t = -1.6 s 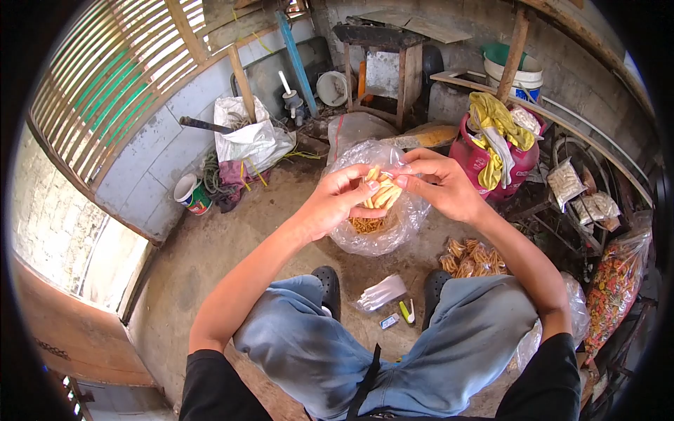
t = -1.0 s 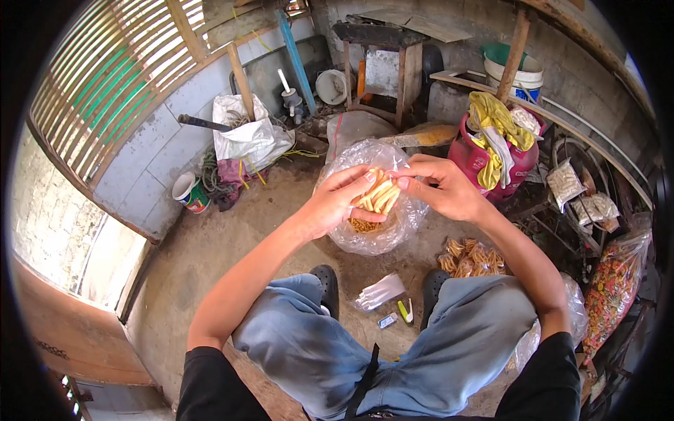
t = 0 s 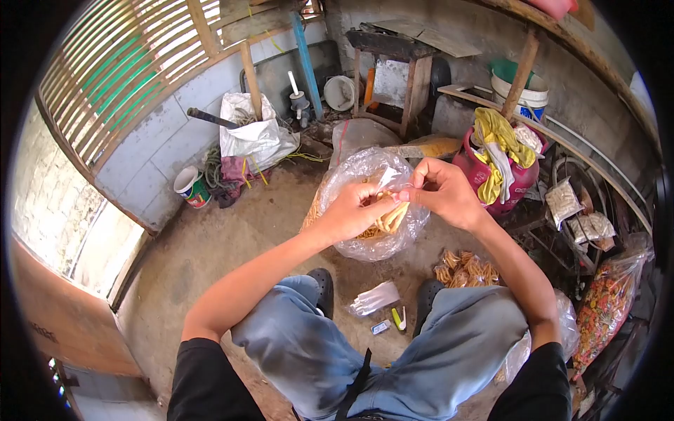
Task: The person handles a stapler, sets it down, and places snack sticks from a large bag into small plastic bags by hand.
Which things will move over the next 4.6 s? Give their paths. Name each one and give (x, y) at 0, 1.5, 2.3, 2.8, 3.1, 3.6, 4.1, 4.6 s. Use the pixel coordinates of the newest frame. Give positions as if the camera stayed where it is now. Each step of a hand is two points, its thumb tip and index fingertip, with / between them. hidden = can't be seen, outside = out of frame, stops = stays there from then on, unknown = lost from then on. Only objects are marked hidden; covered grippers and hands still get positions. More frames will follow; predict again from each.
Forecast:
small clear bag of snack sticks: (391, 213) (385, 216) (390, 196) (381, 194) (386, 190) (395, 202) stops
left hand: (395, 201)/(389, 208) (391, 189)/(394, 191) (381, 170)/(385, 171) (377, 166)/(381, 169) (378, 164)/(384, 166) (387, 175)/(394, 176) (383, 169)/(388, 172) (384, 162)/(389, 163)
right hand: (404, 193)/(417, 190) (411, 198)/(412, 197) (407, 167)/(404, 172) (398, 180)/(399, 178) (404, 170)/(408, 173) (402, 176)/(407, 175) (398, 179)/(394, 175) (399, 173)/(393, 164)

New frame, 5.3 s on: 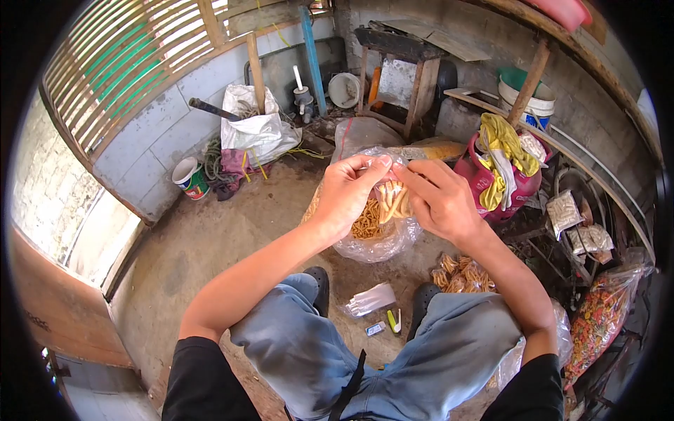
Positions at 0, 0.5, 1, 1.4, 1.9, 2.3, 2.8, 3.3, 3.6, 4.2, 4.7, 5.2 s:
left hand: (387, 158)/(392, 166) (392, 168)/(396, 166) (393, 181)/(393, 174) (393, 175)/(393, 169) (392, 177)/(394, 167) (396, 180)/(404, 169) (396, 184)/(396, 179) (392, 178)/(389, 177) (389, 177)/(391, 177) (390, 173)/(396, 177) (395, 178)/(399, 176) (391, 187)/(396, 184)
right hand: (417, 191)/(404, 170) (411, 183)/(408, 168) (401, 186)/(402, 185) (401, 180)/(399, 178) (406, 169)/(402, 172) (411, 166)/(404, 168) (409, 172)/(402, 172) (399, 179)/(391, 172) (402, 177)/(396, 172) (409, 179)/(398, 170) (421, 184)/(405, 172) (409, 185)/(404, 185)

